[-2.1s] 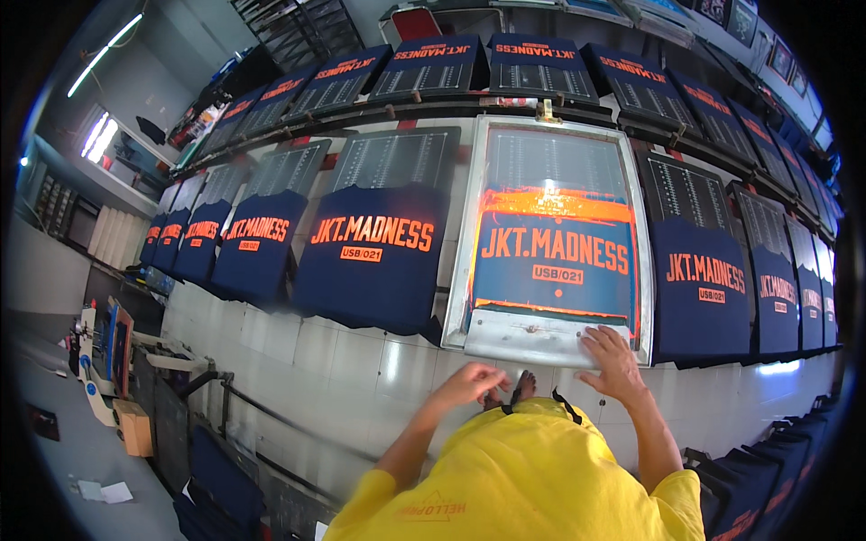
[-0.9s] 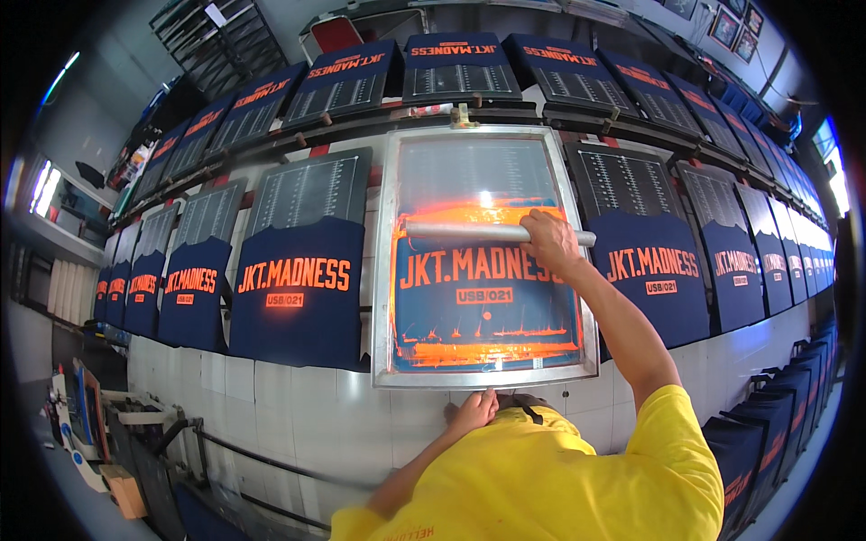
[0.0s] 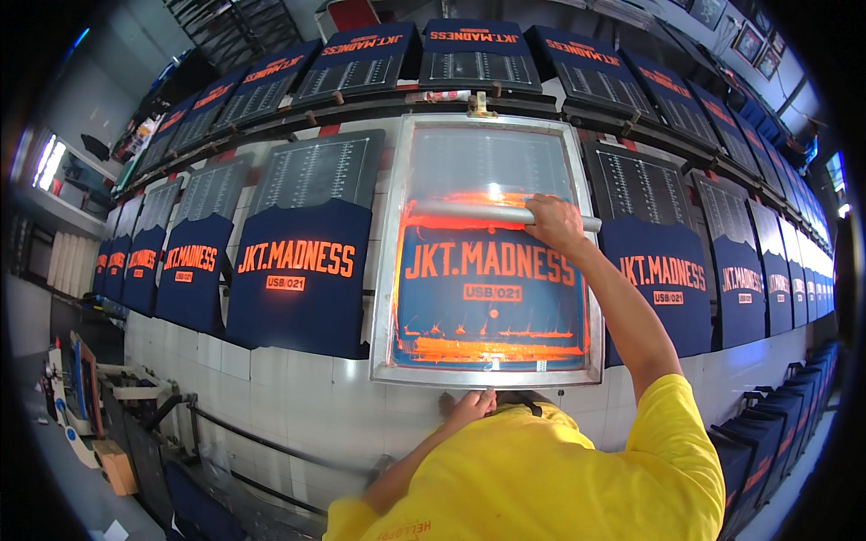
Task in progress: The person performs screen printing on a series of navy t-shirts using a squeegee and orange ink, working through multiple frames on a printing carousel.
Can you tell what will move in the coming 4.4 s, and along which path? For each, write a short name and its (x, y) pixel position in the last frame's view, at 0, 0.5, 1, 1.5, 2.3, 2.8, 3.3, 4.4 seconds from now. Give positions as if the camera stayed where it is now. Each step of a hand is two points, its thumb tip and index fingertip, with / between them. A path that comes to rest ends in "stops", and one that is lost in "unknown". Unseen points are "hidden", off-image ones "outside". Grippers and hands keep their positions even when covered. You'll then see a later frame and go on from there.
metal-handled squeegee: (505, 215) (508, 215) (510, 302) (505, 305) (489, 269) (503, 328) (504, 357) (498, 349)
left hand: (493, 389)/(491, 411) (494, 388)/(492, 410) (495, 384)/(490, 408) (500, 384)/(491, 409) (499, 387)/(495, 404) (494, 383)/(494, 400) (490, 380)/(488, 395) (429, 361)/(433, 340)
right hand: (531, 224)/(532, 212) (532, 225)/(535, 216) (537, 311)/(542, 302) (533, 316)/(539, 305) (516, 278)/(518, 267) (533, 341)/(540, 329) (532, 369)/(536, 359) (535, 356)/(534, 346)

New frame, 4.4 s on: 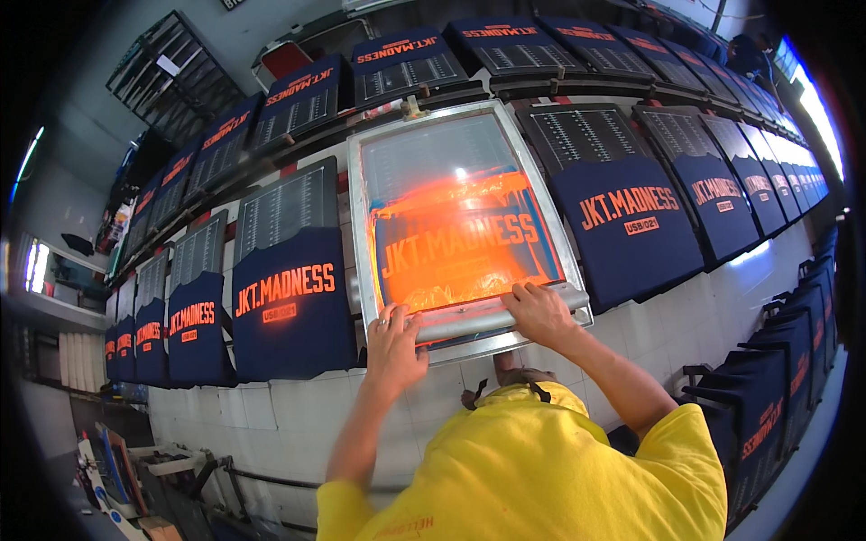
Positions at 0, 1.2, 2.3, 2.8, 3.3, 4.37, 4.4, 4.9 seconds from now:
metal-handled squeegee: (482, 316) (473, 244) (472, 321) (455, 265) (440, 212) (474, 330) (473, 331) (477, 338)
left hand: (419, 344)/(418, 324) (399, 273)/(404, 253) (392, 348)/(399, 332) (381, 294)/(387, 276) (366, 235)/(374, 225) (399, 356)/(406, 340) (400, 358)/(406, 341) (387, 352)/(373, 332)
right hand: (521, 315)/(516, 305) (542, 233)/(538, 226) (550, 311)/(543, 301) (531, 260)/(525, 248) (514, 206)/(513, 201) (546, 331)/(544, 309) (543, 335)/(544, 310) (567, 299)/(575, 277)

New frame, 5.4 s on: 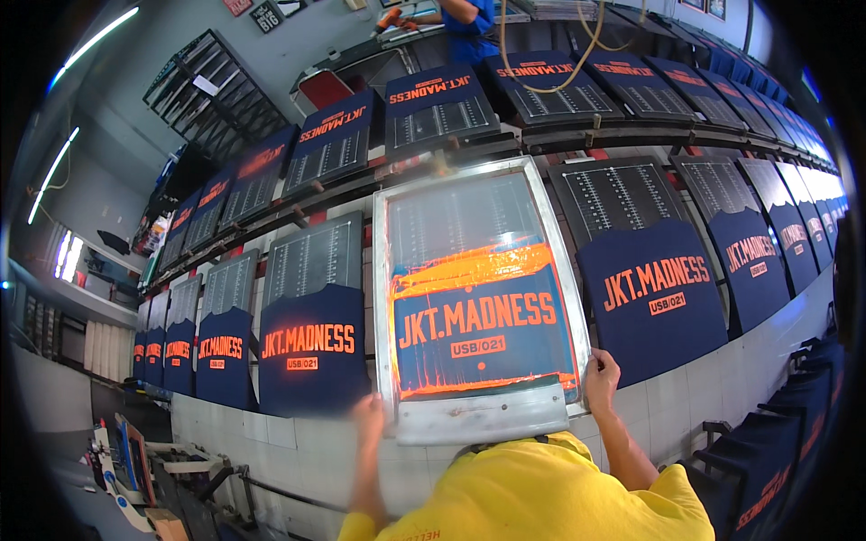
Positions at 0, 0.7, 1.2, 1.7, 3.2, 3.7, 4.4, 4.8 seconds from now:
aluminium screen printing frame: (475, 292) (473, 289) (481, 285) (624, 269) (644, 259) (644, 260) (647, 261) (667, 265)
metal-handled squeegee: (482, 415) (480, 412) (490, 414) (640, 386) (660, 366) (656, 369) (654, 369) (674, 365)
left hand: (378, 393)/(379, 399) (372, 389)/(375, 396) (371, 392)/(372, 394) (530, 383)/(527, 384) (571, 359)/(565, 362) (566, 363)/(562, 366) (562, 359)/(554, 365) (620, 389)/(622, 392)
right hand: (593, 358)/(590, 352) (590, 351)/(589, 345) (604, 345)/(602, 337) (715, 317)/(713, 309) (725, 301)/(721, 296) (720, 305)/(717, 298) (718, 304)/(715, 298) (709, 350)/(708, 331)

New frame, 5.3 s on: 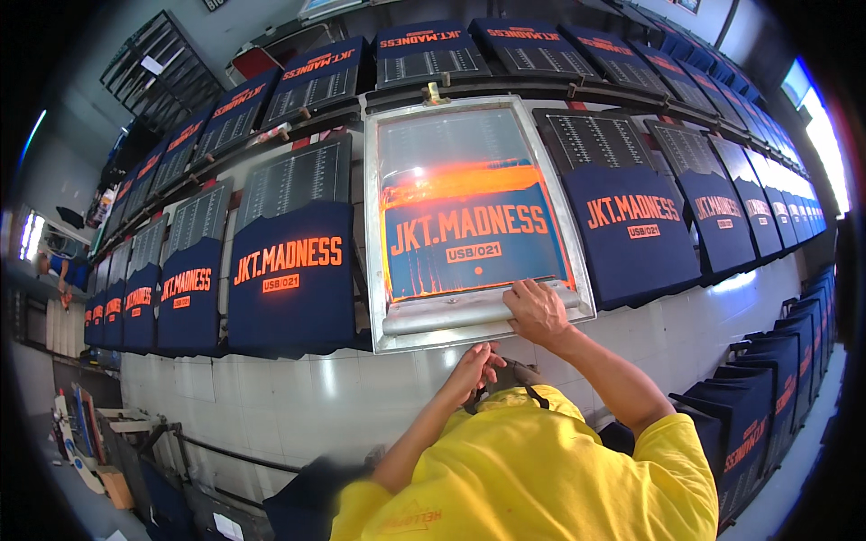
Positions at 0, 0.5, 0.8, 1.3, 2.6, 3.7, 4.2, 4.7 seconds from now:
metal-handled squeegee: (479, 311) (479, 222) (471, 186) (473, 191) (456, 190) (491, 283) (494, 301) (494, 299)
left hand: (487, 345)/(498, 349) (494, 343)/(506, 364) (493, 347)/(494, 370) (493, 347)/(494, 372) (500, 342)/(499, 365) (494, 342)/(501, 358) (490, 340)/(489, 356) (490, 344)/(487, 358)
right hand: (516, 317)/(513, 301) (511, 229)/(513, 215) (504, 193)/(504, 176) (505, 193)/(505, 183) (485, 196)/(486, 184) (531, 293)/(530, 276) (534, 306)/(531, 291) (533, 298)/(530, 292)

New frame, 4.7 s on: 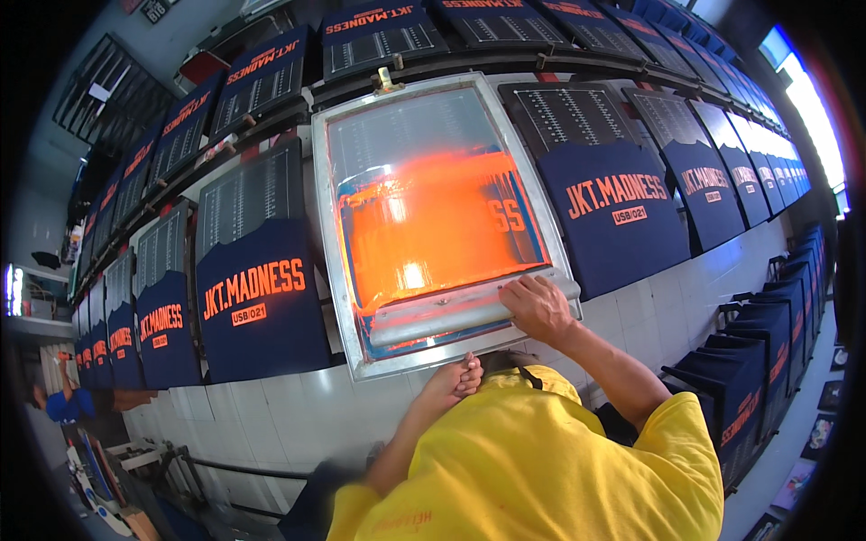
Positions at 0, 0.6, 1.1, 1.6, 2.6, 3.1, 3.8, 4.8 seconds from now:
metal-handled squeegee: (471, 310) (470, 321) (470, 311) (469, 306) (435, 201) (456, 322) (439, 276) (417, 179)
left hand: (472, 353)/(470, 368) (452, 373)/(444, 355) (394, 346)/(399, 323) (391, 332)/(399, 316) (346, 232)/(353, 220) (371, 350)/(380, 336) (362, 300)/(368, 285) (331, 214)/(340, 202)
right hand: (514, 305)/(509, 299) (514, 314)/(509, 306) (555, 302)/(549, 293) (552, 293)/(546, 284) (517, 184)/(515, 179) (539, 311)/(531, 299) (525, 268)/(516, 257) (504, 157)/(496, 154)

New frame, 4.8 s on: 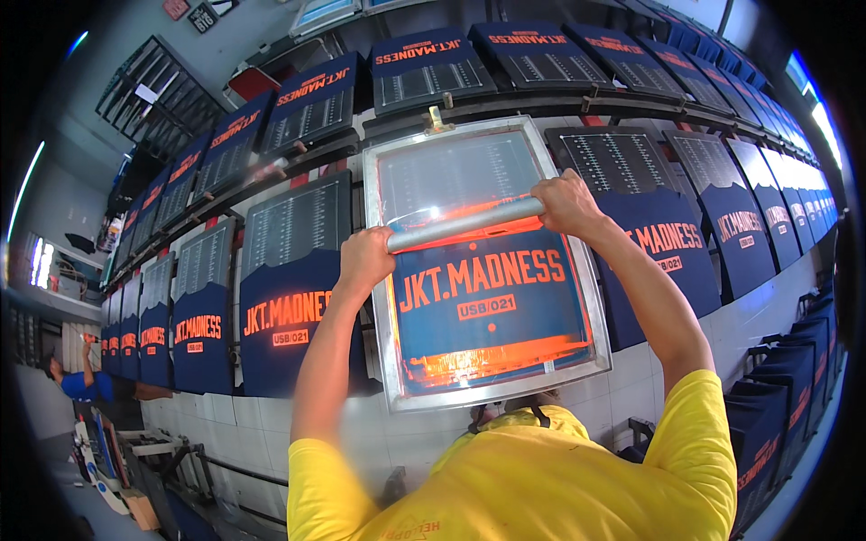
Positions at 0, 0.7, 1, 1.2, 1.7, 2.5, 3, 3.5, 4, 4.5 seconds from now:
aluminium screen printing frame: (479, 256) (479, 256) (479, 256) (479, 256) (475, 255) (473, 254) (473, 252) (562, 230) (641, 233) (641, 236)
metal-handled squeegee: (465, 225) (494, 365) (495, 376) (495, 376) (492, 379) (489, 381) (490, 377) (592, 357) (667, 343) (665, 340)
left hand: (381, 251)/(390, 240) (414, 381)/(421, 369) (425, 398)/(428, 381) (430, 402)/(430, 383) (378, 364)/(375, 363) (373, 361)/(375, 369) (364, 360)/(368, 363) (467, 354)/(465, 356) (588, 338)/(583, 340) (581, 337)/(576, 340)
right hand: (549, 207)/(542, 204) (576, 357)/(571, 347) (557, 391)/(564, 360) (553, 397)/(563, 363) (600, 327)/(600, 314) (599, 319)/(597, 310) (602, 311)/(593, 315) (677, 285)/(668, 290) (724, 284)/(719, 285) (722, 283)/(715, 285)

